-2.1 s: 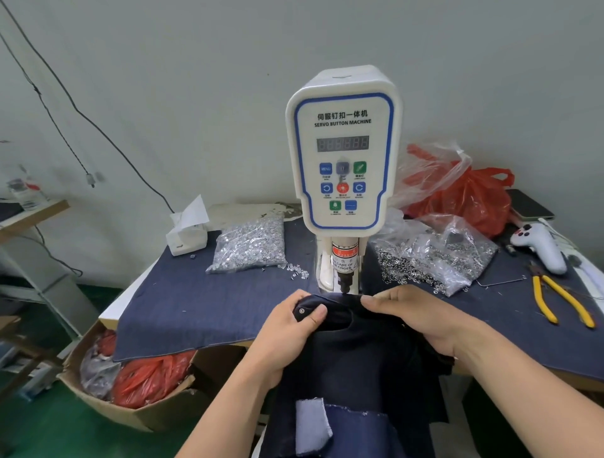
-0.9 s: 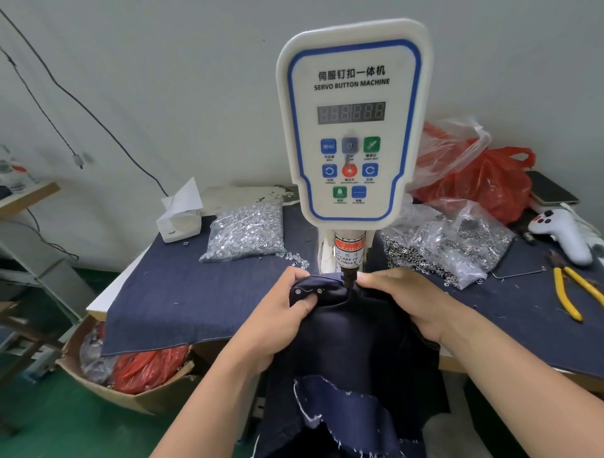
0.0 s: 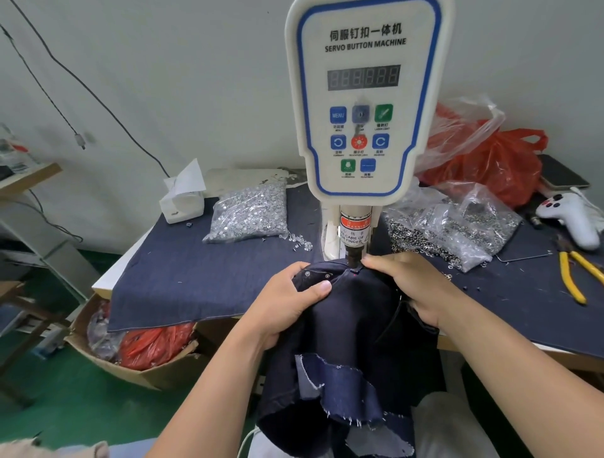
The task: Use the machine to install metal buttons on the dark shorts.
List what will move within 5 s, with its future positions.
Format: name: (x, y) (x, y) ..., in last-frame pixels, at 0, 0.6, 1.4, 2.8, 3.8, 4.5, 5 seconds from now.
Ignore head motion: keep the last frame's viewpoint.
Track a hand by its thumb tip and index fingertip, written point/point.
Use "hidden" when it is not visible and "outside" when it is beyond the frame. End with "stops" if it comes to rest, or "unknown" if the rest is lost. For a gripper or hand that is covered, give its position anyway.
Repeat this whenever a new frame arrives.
dark denim shorts: (342, 357) (343, 358) (344, 359) (339, 375) (336, 400) (348, 381) (315, 357)
left hand: (328, 284)/(325, 274) (333, 284)/(330, 272) (329, 279)/(331, 272) (328, 300)/(338, 292) (337, 334)/(351, 307) (335, 318)/(321, 328) (298, 275)/(290, 292)
right hand: (359, 258)/(353, 269) (366, 260)/(361, 276) (366, 260)/(361, 278) (368, 292)/(360, 291) (362, 365)/(365, 356) (383, 294)/(376, 299) (419, 244)/(419, 245)

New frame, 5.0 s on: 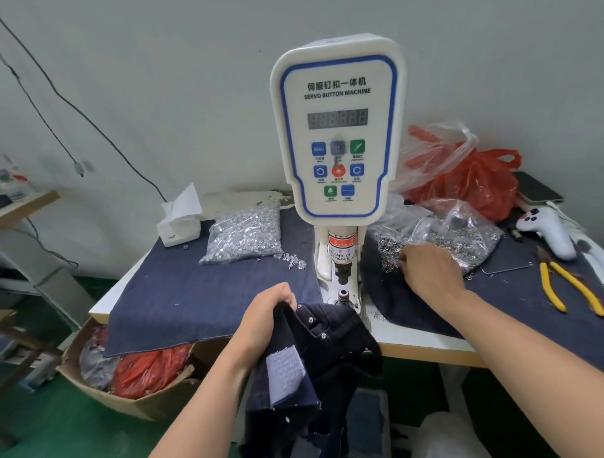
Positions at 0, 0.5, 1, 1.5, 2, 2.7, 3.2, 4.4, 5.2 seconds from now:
dark denim shorts: (310, 373) (310, 378) (309, 381) (309, 382) (309, 384) (311, 384) (319, 395) (378, 382) (378, 396)
small metal button cap: hidden hidden hidden hidden (353, 273) (345, 283) hidden hidden hidden
left hand: (291, 293)/(284, 309) (293, 292)/(289, 312) (294, 295)/(290, 311) (294, 298)/(286, 311) (295, 296)/(290, 310) (294, 297)/(292, 314) (317, 301)/(325, 329) (287, 259)/(289, 260) (340, 292)/(343, 284)
right hand: (407, 259)/(407, 260) (395, 254)/(407, 259) (407, 256)/(412, 268) (398, 260)/(396, 265) (351, 277)/(354, 284) (350, 282)/(342, 286) (357, 364)/(350, 346) (374, 326)/(375, 328) (374, 328)/(372, 329)

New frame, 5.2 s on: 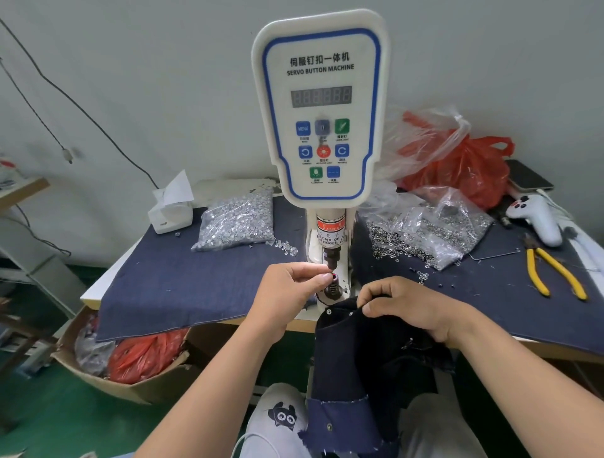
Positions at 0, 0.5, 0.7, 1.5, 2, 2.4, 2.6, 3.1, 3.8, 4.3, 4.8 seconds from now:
dark denim shorts: (363, 376) (364, 376) (365, 377) (338, 400) (352, 411) (335, 406) (335, 402) (338, 391) (330, 360) (328, 344) (329, 345)
left hand: (329, 277)/(333, 269) (330, 275)/(335, 268) (331, 275)/(334, 269) (334, 349)/(313, 349) (336, 371)/(313, 357) (342, 370)/(327, 339) (335, 358)/(322, 338) (321, 326)/(306, 334) (317, 287)/(306, 305) (307, 266)/(304, 287) (305, 266)/(302, 289)
right hand: (361, 311)/(360, 312) (358, 311)/(360, 313) (359, 311)/(361, 314) (372, 364)/(362, 344) (383, 357)/(364, 349) (395, 353)/(385, 345) (376, 347)/(376, 334) (373, 331)/(362, 322) (352, 295)/(354, 296) (352, 273)/(354, 290) (352, 273)/(344, 281)

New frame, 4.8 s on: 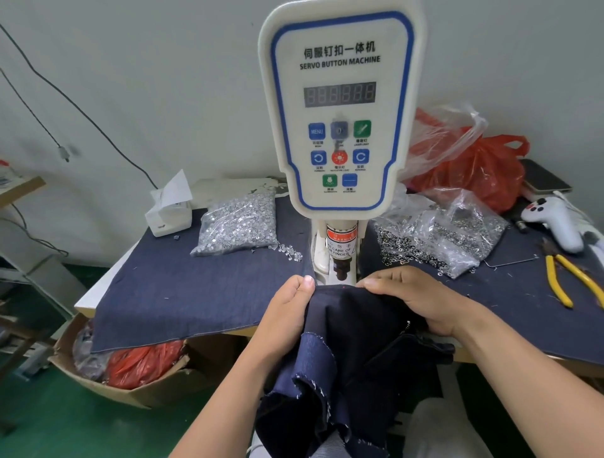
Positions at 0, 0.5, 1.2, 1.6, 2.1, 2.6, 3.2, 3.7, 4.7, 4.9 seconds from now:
dark denim shorts: (338, 361) (339, 363) (335, 360) (337, 366) (325, 406) (342, 396) (318, 383) (322, 388) (317, 395) (317, 397)
left hand: (311, 275)/(309, 300) (310, 274)/(312, 299) (308, 277)/(306, 301) (314, 277)/(308, 303) (336, 313)/(331, 341) (333, 327)/(328, 337) (319, 296)/(299, 319) (317, 300)/(298, 318) stops
right hand: (363, 283)/(353, 291) (362, 283)/(356, 295) (364, 282)/(357, 295) (365, 287)/(358, 293) (356, 351)/(367, 348) (370, 327)/(378, 335) (413, 260)/(417, 265) (356, 276)/(357, 282) (339, 281)/(342, 286) (339, 278)/(340, 283)

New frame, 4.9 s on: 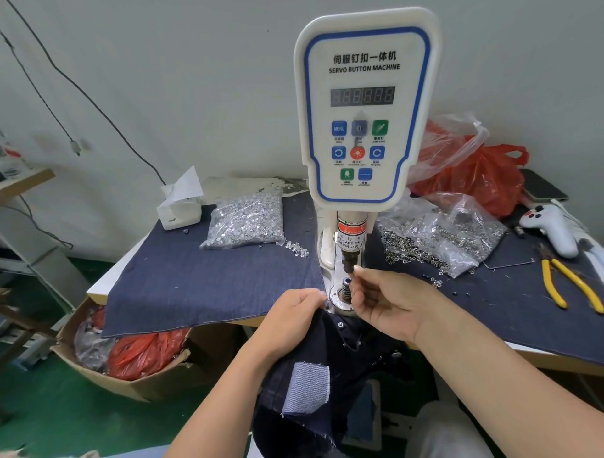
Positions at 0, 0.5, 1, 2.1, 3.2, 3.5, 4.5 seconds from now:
dark denim shorts: (323, 382) (319, 382) (332, 382) (358, 371) (363, 378) (370, 383) (351, 353)
left hand: (322, 295)/(307, 311) (325, 294)/(307, 313) (324, 317)/(330, 323) (292, 245)/(295, 247) (336, 273)/(341, 272) (360, 350)/(357, 328) (320, 291)/(330, 295)
right hand: (346, 272)/(347, 276) (361, 275)/(351, 277) (360, 354)/(379, 346) (361, 314)/(379, 320) (362, 313)/(380, 322) (370, 324)/(370, 326) (373, 276)/(392, 290)

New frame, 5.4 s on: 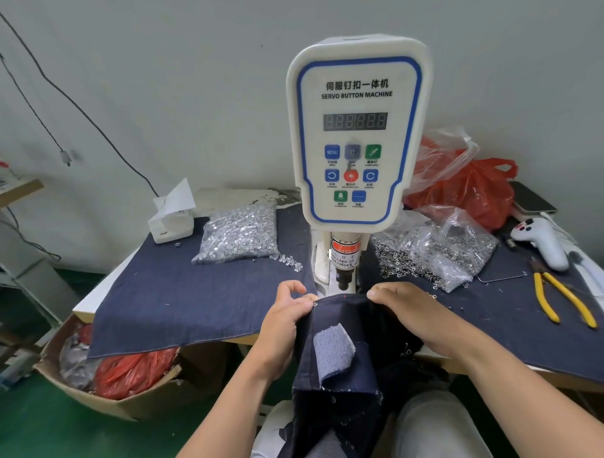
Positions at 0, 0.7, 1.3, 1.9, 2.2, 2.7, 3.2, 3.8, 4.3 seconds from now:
dark denim shorts: (347, 373) (345, 370) (347, 377) (324, 397) (321, 400) (361, 407) (367, 436) (349, 397) (324, 385)
left hand: (313, 305)/(304, 292) (312, 307)/(305, 294) (313, 321)/(317, 311) (286, 318)/(287, 326) (272, 316)/(288, 311) (294, 356)/(299, 359) (351, 354)/(345, 368) (300, 305)/(306, 316) (316, 309)/(311, 323)
right hand: (369, 293)/(391, 303) (369, 294)/(389, 304) (380, 314)/(377, 326) (385, 322)/(377, 320) (383, 357)/(387, 354) (382, 304)/(370, 316) (367, 375)/(348, 359) (376, 309)/(381, 311) (433, 268)/(434, 267)

